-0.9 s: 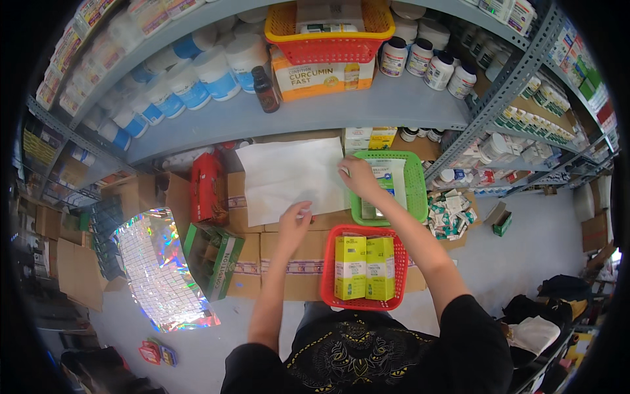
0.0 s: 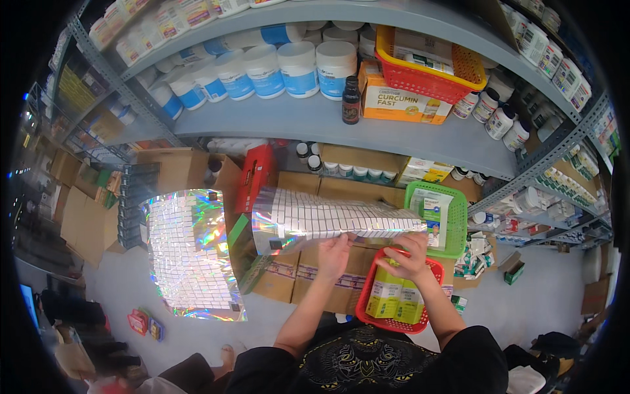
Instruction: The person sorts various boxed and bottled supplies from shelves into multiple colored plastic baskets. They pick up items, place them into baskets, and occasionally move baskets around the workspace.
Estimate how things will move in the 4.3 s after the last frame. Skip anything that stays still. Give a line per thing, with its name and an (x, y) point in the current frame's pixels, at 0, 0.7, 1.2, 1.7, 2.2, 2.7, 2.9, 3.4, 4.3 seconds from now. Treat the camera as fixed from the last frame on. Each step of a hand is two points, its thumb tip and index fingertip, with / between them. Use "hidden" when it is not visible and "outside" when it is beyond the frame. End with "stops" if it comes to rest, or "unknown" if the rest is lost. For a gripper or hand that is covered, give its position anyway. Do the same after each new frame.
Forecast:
holographic sticker sheet with white backing: (335, 219) (328, 233) (303, 224) (308, 227) (320, 229) (313, 237) (312, 238) (308, 245) (294, 234)
small sticker label: hidden hidden (333, 229) (318, 224) (435, 201) (427, 206) (426, 208) hidden hidden
left hand: (343, 239)/(343, 230) (298, 236)/(302, 228) (327, 232)/(328, 225) (303, 223)/(297, 216) (265, 218)/(255, 208) (242, 223)/(245, 221) (241, 224)/(241, 221) (236, 227)/(234, 225) (220, 215)/(220, 211)
right hand: (386, 255)/(390, 250) (354, 238)/(350, 219) (336, 234)/(337, 225) (325, 237)/(326, 227) (439, 203)/(438, 202) (430, 207)/(431, 210) (428, 207)/(429, 209) (419, 221)/(447, 206) (431, 221)/(443, 204)

